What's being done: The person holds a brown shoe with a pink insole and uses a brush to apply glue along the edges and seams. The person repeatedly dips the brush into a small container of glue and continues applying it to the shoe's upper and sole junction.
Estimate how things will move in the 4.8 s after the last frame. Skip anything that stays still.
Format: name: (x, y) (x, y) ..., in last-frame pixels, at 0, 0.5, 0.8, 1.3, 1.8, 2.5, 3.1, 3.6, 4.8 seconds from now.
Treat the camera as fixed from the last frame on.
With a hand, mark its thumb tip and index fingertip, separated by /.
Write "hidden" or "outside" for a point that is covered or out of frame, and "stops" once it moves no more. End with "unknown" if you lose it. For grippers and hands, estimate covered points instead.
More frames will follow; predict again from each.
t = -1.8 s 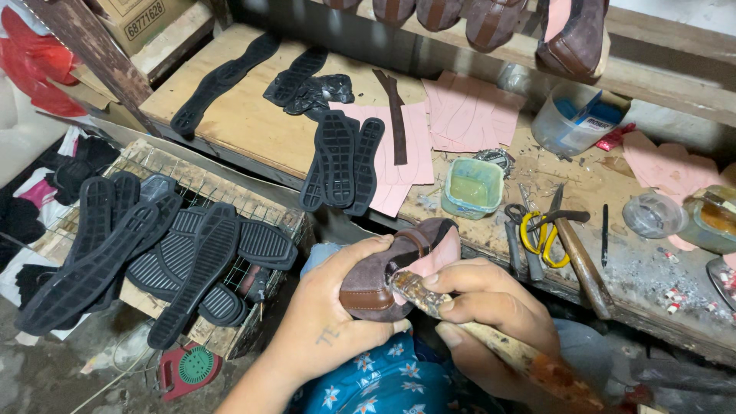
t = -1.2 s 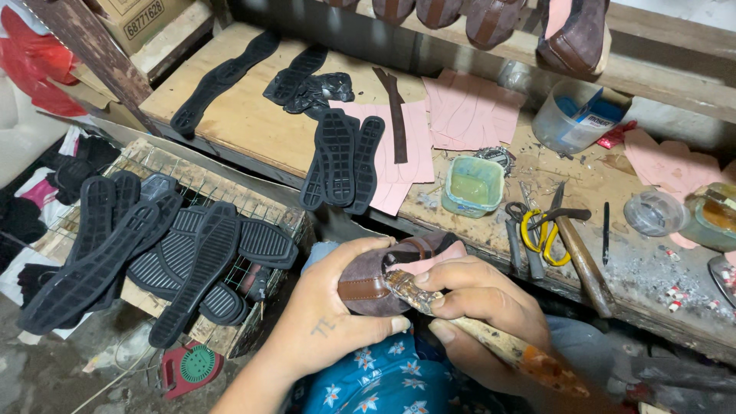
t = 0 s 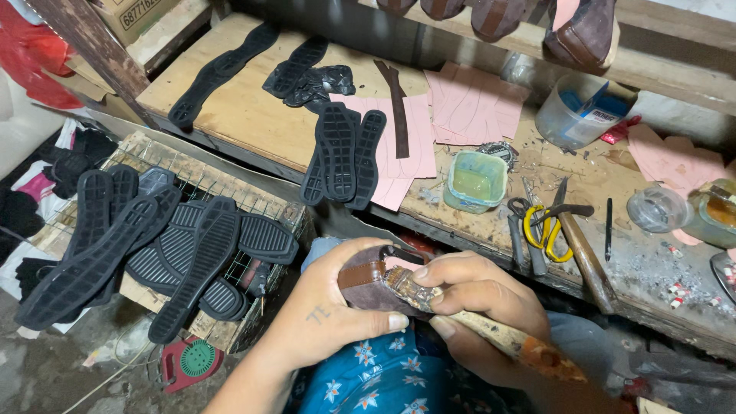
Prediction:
brown shoe with pink insole: (379, 279) (383, 281) (381, 281) (397, 256) (403, 158) (319, 136) (297, 217) (360, 224) (391, 235)
glue brush with orange-tipped handle: (483, 324) (484, 321) (484, 323) (525, 280) (506, 172) (580, 116) (502, 152) (530, 186) (518, 224)
left hand: (401, 327)/(392, 251) (401, 330)/(398, 256) (402, 329)/(399, 255) (394, 312)/(384, 230) (390, 219)/(388, 150) (245, 135)/(264, 107) (219, 198)/(261, 173) (316, 197)/(346, 187) (377, 236)/(380, 181)
right hand: (435, 321)/(442, 304) (438, 317)/(445, 300) (438, 320)/(444, 303) (470, 282)/(478, 257) (469, 172)/(470, 160) (547, 122)/(554, 112) (482, 162)/(492, 154) (525, 177)/(518, 182) (465, 216)/(490, 187)

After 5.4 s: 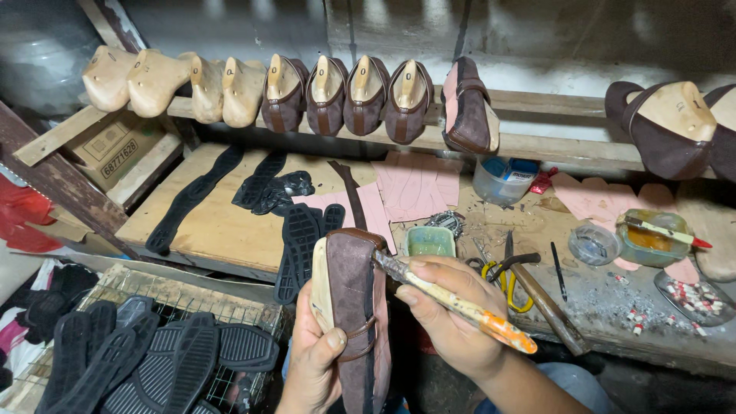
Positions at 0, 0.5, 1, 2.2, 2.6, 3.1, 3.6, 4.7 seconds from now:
brown shoe with pink insole: (353, 320) (349, 319) (350, 322) (350, 325) (352, 325) (352, 326) (353, 330) (358, 334)
glue brush with orange-tipped handle: (454, 302) (436, 317) (441, 308) (459, 296) (448, 310) (438, 322) (446, 312) (448, 316)
right hand: (406, 293)/(421, 266) (396, 305)/(403, 279) (398, 295)/(407, 270) (411, 290)/(416, 266) (404, 303)/(409, 279) (398, 315)/(396, 291) (404, 309)/(404, 285) (408, 313)/(406, 289)

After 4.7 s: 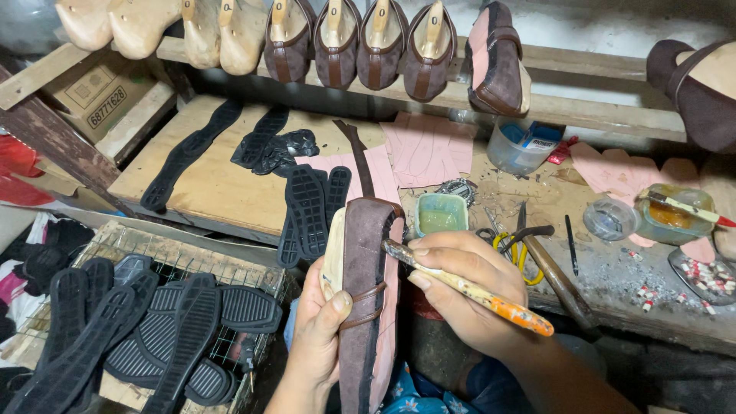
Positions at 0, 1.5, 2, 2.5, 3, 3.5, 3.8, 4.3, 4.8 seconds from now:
brown shoe with pink insole: (366, 301) (367, 300) (358, 249) (325, 266) (318, 305) (332, 291) (319, 254) (362, 285) (323, 291)
glue brush with orange-tipped handle: (466, 287) (453, 245) (417, 312) (507, 162) (528, 175) (538, 208) (427, 270) (460, 209) (446, 131)
left hand: (345, 291)/(349, 248) (322, 268)/(376, 262) (316, 208)/(370, 206) (313, 251)/(356, 235) (306, 273)/(351, 249) (288, 278)/(346, 263) (295, 278)/(295, 230) (265, 287)/(347, 269) (276, 350)/(308, 263)
right hand: (422, 283)/(422, 258) (416, 253)/(415, 234) (391, 307)/(385, 285) (447, 179)/(456, 152) (486, 188)/(486, 161) (502, 229)/(488, 205) (416, 290)/(417, 238) (443, 254)/(448, 181) (457, 209)/(432, 106)

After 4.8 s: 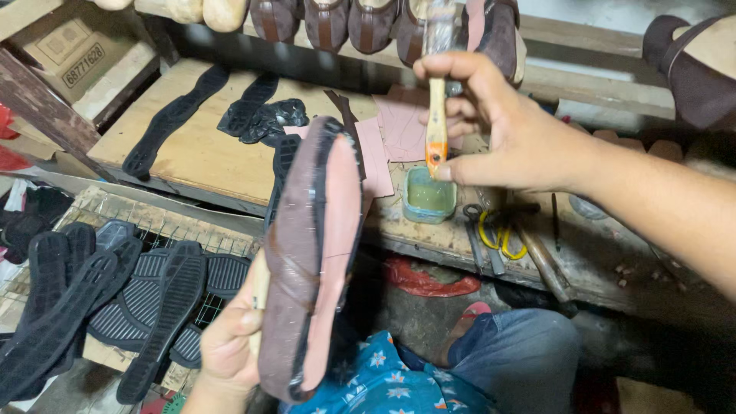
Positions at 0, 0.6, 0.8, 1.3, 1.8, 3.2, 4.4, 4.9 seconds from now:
brown shoe with pink insole: (308, 259) (222, 241) (250, 225) (315, 214) (356, 202) (352, 204) (360, 225) (360, 227)
glue brush with orange-tipped handle: (437, 98) (466, 170) (443, 172) (452, 179) (495, 192) (461, 246) (467, 265) (459, 264)
left hand: (260, 314)/(294, 232) (143, 294)/(242, 242) (204, 279)/(275, 245) (287, 242)/(302, 203) (330, 223)/(338, 190) (337, 205)/(351, 195) (333, 210)/(365, 214) (331, 212)/(363, 217)
right hand: (446, 180)/(424, 70) (446, 180)/(440, 173) (431, 186)/(439, 177) (440, 190)/(444, 186) (469, 215)/(464, 193) (417, 262)/(414, 239) (418, 277)/(413, 260) (409, 275)/(404, 256)

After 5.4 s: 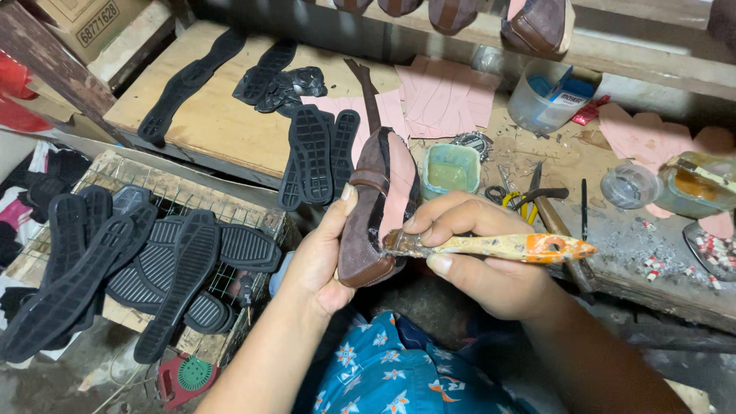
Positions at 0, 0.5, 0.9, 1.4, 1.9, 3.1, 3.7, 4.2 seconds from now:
brown shoe with pink insole: (377, 207) (374, 207) (373, 208) (372, 207) (371, 211) (368, 270) (355, 261) (361, 251)
glue brush with orange-tipped handle: (489, 245) (476, 243) (482, 246) (484, 243) (490, 244) (471, 282) (473, 212) (469, 210)
left hand: (347, 191)/(380, 195) (341, 186)/(380, 189) (336, 190)/(377, 192) (336, 190)/(378, 194) (335, 197)/(375, 200) (325, 297)/(365, 241) (338, 304)/(333, 235) (340, 296)/(347, 233)
right hand: (434, 258)/(431, 241) (423, 259)/(416, 243) (429, 267)/(421, 249) (422, 269)/(417, 253) (430, 271)/(423, 257) (413, 271)/(423, 256) (454, 217)/(476, 202) (463, 219)/(475, 197)

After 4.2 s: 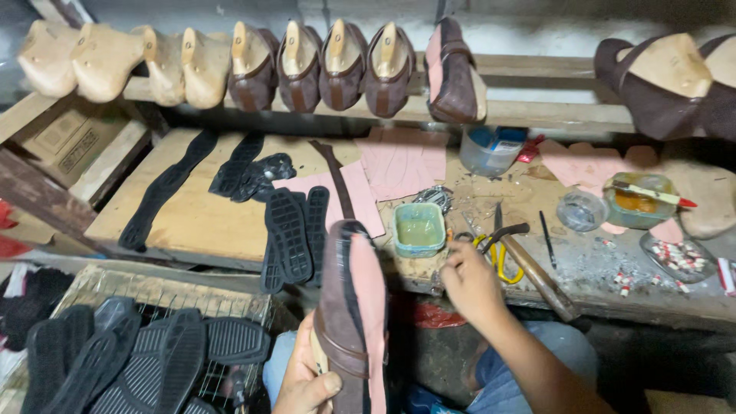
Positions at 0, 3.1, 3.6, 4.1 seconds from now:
brown shoe with pink insole: (350, 320) (522, 85) stops
brown shoe with pink insole: (653, 84) (659, 63) (413, 313) (355, 366)
left hand: (334, 373)/(334, 304) (328, 310)/(322, 313) (331, 306)/(393, 293) (320, 362)/(364, 348)
right hand: (443, 267)/(450, 244) (635, 115)/(694, 62) (465, 241)/(452, 211) (444, 267)/(459, 255)

